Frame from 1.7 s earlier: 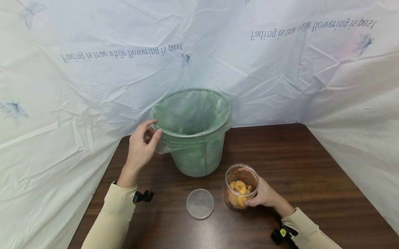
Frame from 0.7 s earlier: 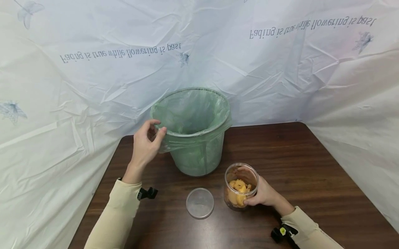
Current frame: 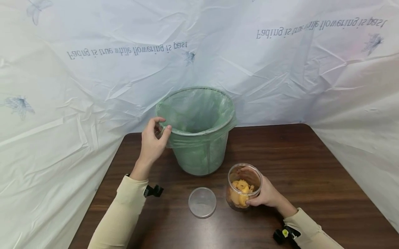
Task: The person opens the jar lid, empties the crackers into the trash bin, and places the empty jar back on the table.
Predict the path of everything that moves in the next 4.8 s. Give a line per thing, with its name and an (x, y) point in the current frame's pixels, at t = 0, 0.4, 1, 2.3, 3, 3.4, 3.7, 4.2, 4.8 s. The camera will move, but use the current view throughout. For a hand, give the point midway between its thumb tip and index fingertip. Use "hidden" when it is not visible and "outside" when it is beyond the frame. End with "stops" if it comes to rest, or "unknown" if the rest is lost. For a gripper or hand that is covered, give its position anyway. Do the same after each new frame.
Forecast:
clear plastic cracker jar: (243, 187) (245, 182) (249, 174) (256, 159) (259, 150) (261, 146) (262, 143) (262, 138) (262, 133)
right hand: (246, 186) (248, 181) (252, 172) (259, 158) (261, 151) (265, 145) (265, 142) (266, 138) (266, 133)

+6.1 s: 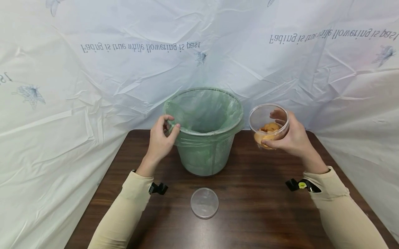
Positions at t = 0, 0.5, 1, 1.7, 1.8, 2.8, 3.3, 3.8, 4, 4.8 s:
clear plastic cracker jar: (269, 127) (268, 124) (268, 121) (268, 118) (268, 117) (267, 110) (266, 107) (265, 105) (264, 104) (262, 101)
right hand: (272, 128) (271, 124) (271, 122) (272, 119) (272, 118) (270, 111) (269, 107) (268, 106) (267, 105) (266, 101)

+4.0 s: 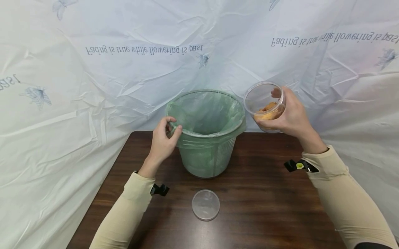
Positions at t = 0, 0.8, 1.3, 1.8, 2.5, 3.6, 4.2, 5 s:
clear plastic cracker jar: (266, 107) (264, 103) (262, 102) (263, 100) (261, 99) stops
right hand: (269, 107) (268, 104) (266, 101) (267, 101) (266, 98) (262, 99) stops

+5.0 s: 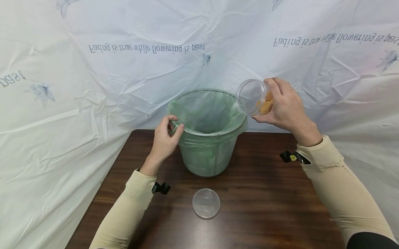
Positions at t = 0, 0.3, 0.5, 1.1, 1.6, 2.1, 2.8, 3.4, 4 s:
right hand: (262, 100) (262, 99) (262, 99) (260, 99) (257, 96) (256, 96) (256, 97) (255, 95) (254, 94)

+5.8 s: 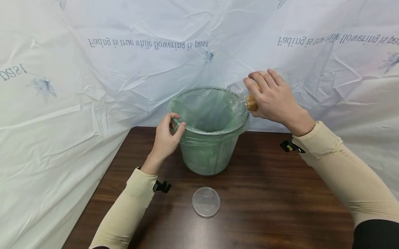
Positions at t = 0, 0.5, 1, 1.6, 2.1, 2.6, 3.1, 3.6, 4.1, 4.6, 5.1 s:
clear plastic cracker jar: (256, 93) (255, 92) (253, 90) (252, 89) (250, 87) stops
right hand: (252, 94) (250, 92) (248, 91) (246, 87) (244, 88) (246, 92) (244, 86) (242, 84) (242, 84) stops

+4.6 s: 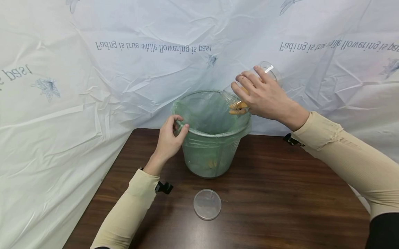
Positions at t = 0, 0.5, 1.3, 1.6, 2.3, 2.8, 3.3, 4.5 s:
right hand: (243, 86) (242, 86) (238, 87) (238, 87) (237, 88) (234, 93) (235, 95) (230, 100)

